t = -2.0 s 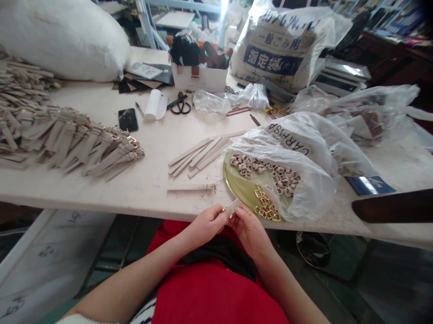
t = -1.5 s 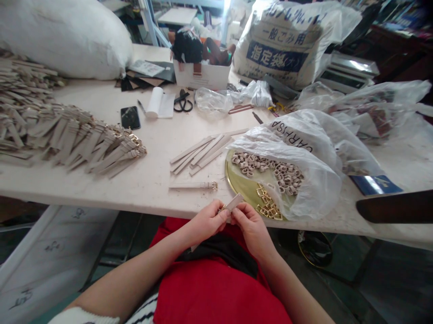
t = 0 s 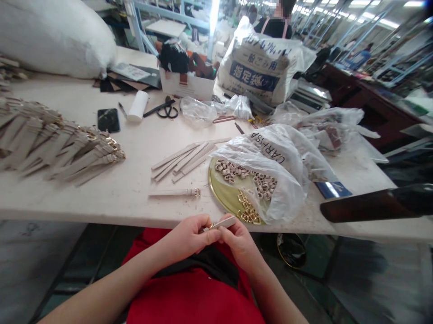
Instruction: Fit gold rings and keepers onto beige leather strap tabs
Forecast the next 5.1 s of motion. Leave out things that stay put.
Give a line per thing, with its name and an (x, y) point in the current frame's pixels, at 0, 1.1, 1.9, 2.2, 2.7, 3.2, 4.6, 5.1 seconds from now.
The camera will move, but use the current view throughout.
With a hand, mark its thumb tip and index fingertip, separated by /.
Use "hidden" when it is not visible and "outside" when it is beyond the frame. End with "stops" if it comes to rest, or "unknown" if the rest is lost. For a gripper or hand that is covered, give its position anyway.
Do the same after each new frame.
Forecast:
beige leather strap tab: (221, 224) (214, 209) (216, 206) (216, 198) (214, 206) (213, 213) (212, 231) (211, 228)
gold metal ring: (212, 227) hidden hidden hidden hidden hidden (216, 223) (225, 221)
beige keeper loop: hidden hidden hidden (232, 193) (225, 204) (222, 210) (213, 230) (214, 227)
left hand: (221, 233)/(212, 239) (216, 213)/(211, 223) (215, 210)/(211, 220) (216, 202)/(213, 212) (213, 211)/(211, 220) (212, 216)/(208, 226) (211, 230)/(208, 229) (217, 238)/(211, 232)
right hand: (218, 228)/(223, 233) (249, 178)/(246, 176) (251, 186)/(249, 186) (235, 192)/(232, 187) (227, 203)/(224, 198) (223, 208)/(218, 204) (216, 230)/(215, 231) (216, 223)/(218, 219)

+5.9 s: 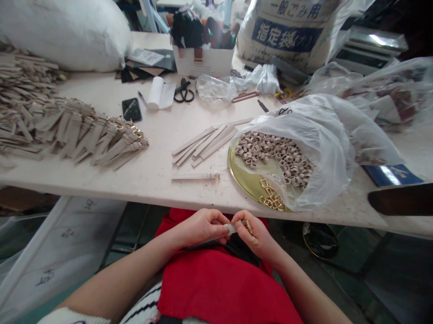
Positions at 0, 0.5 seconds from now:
beige leather strap tab: (230, 229) (229, 239)
gold metal ring: (247, 226) (249, 235)
beige keeper loop: (233, 228) (233, 239)
left hand: (232, 231)/(229, 231) (234, 241)/(229, 238)
right hand: (236, 224)/(234, 227) (236, 233)/(234, 236)

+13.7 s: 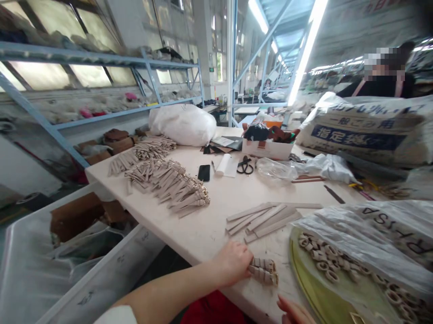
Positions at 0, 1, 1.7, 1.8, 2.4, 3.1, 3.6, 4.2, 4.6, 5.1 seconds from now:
assembled beige strap tab with gold ring: (258, 268) (194, 192) hidden hidden hidden hidden hidden hidden hidden hidden
beige leather strap tab: hidden hidden (257, 230) (268, 242) (302, 315) (322, 298) (314, 306) outside (324, 320) (335, 278)
beige keeper loop: hidden hidden hidden hidden hidden (363, 303) (348, 305) outside (320, 317) hidden
round green tray: (345, 283) (345, 283) (345, 283) (345, 283) (345, 283) (345, 283) (345, 283) (345, 283) (355, 292) (354, 289)
left hand: (252, 278)/(248, 263) (199, 187)/(198, 183) (268, 230)/(267, 221) (275, 247)/(276, 238) (314, 319)/(319, 310) (319, 304)/(316, 316) (314, 311)/outside outside outside/(330, 323) outside

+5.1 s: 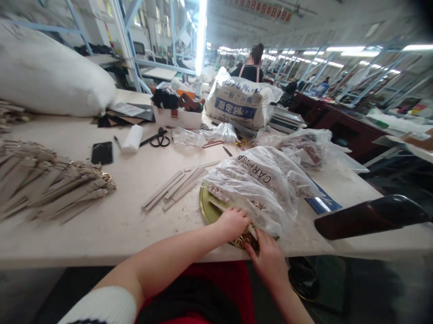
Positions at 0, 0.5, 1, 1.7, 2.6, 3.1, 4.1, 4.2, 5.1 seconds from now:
beige leather strap tab: (223, 208) (210, 221) (192, 240) (204, 238) (205, 234) (211, 232) (212, 243) (212, 243) (216, 221)
pile of gold rings: (244, 238) (237, 234) (228, 228) stops
gold metal ring: hidden hidden hidden (224, 219) (212, 228) (208, 234) (203, 242) (206, 241) hidden
right hand: (246, 244)/(253, 230) (229, 237)/(232, 220) (233, 219)/(231, 216) (225, 219)/(224, 221) (216, 225)/(213, 223) (213, 234)/(212, 229) (209, 245)/(212, 250) (211, 246)/(210, 253) (233, 218)/(227, 215)

